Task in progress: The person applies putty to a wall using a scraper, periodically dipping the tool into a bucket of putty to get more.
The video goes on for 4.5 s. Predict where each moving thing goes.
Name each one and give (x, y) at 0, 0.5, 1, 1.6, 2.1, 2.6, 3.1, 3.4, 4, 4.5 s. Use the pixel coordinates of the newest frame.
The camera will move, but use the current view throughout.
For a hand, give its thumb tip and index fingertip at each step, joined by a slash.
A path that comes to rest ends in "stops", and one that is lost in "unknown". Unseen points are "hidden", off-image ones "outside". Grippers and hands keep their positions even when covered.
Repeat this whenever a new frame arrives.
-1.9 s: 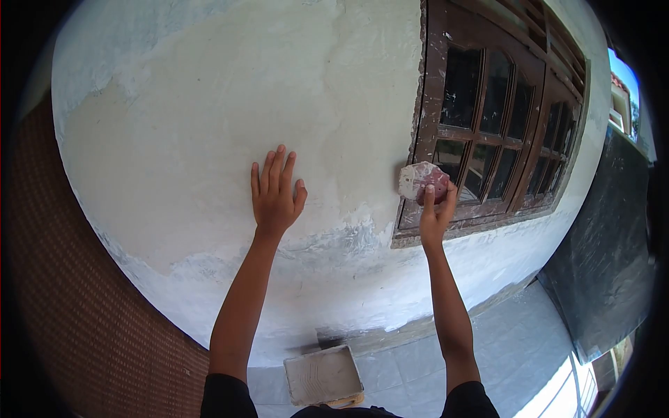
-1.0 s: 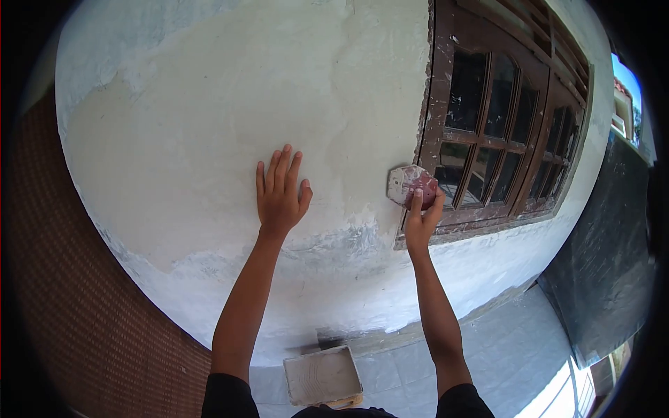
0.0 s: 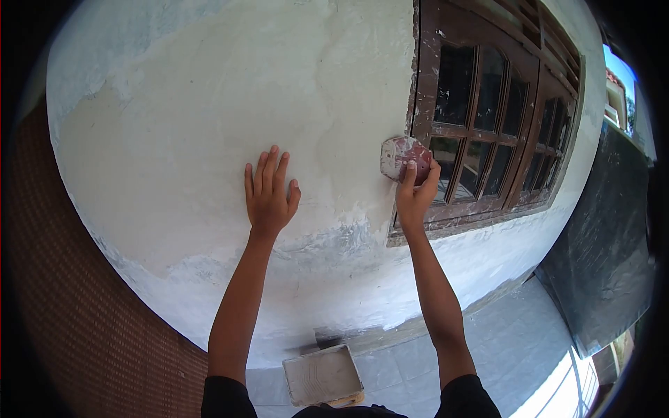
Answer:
red putty-stained scraper: (406, 160) (365, 161) (400, 162) (409, 163) (424, 154) (436, 139) (427, 142) (407, 158) (405, 158) (429, 154)
right hand: (405, 166)/(417, 157) (377, 165)/(389, 150) (414, 164)/(422, 155) (425, 161)/(430, 153) (428, 157)/(434, 149) (441, 142)/(447, 134) (435, 144)/(440, 137) (424, 155)/(427, 146) (411, 159)/(419, 149) (434, 158)/(440, 151)

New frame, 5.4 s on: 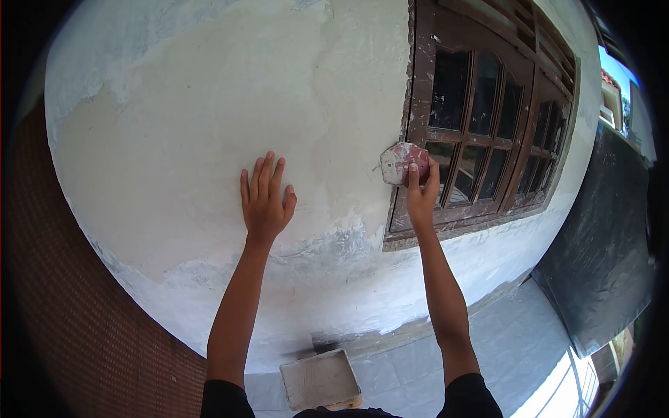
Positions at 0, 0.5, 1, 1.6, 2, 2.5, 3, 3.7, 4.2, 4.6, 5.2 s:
red putty-stained scraper: (405, 164) (423, 160) (395, 169) (399, 173) (425, 164) (411, 168) (427, 164) (421, 165) (405, 168) (418, 163) (389, 182)
right hand: (413, 167)/(421, 157) (424, 163)/(430, 155) (405, 169)/(413, 158) (412, 174)/(420, 163) (434, 166)/(438, 160) (427, 165)/(429, 159) (433, 168)/(437, 161) (425, 169)/(429, 161) (420, 167)/(425, 160) (423, 167)/(429, 160) (406, 177)/(409, 164)

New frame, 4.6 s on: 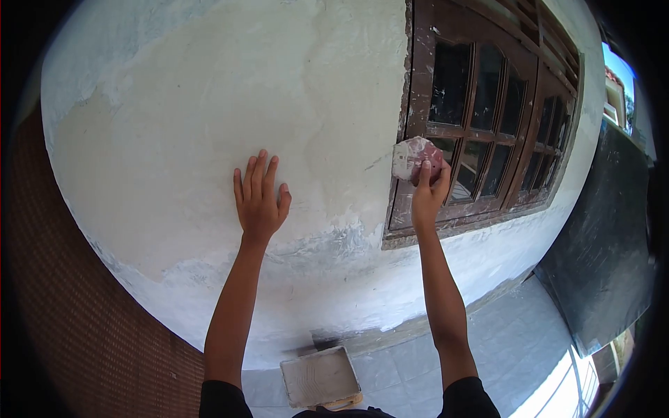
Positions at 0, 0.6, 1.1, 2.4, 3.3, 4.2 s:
red putty-stained scraper: (417, 160) (387, 180) (400, 154) (385, 177) (381, 184) (375, 180)
right hand: (423, 164)/(428, 157) (405, 174)/(407, 161) (413, 151)/(417, 140) (399, 166)/(392, 151) (393, 173)/(387, 160) (390, 169)/(388, 156)

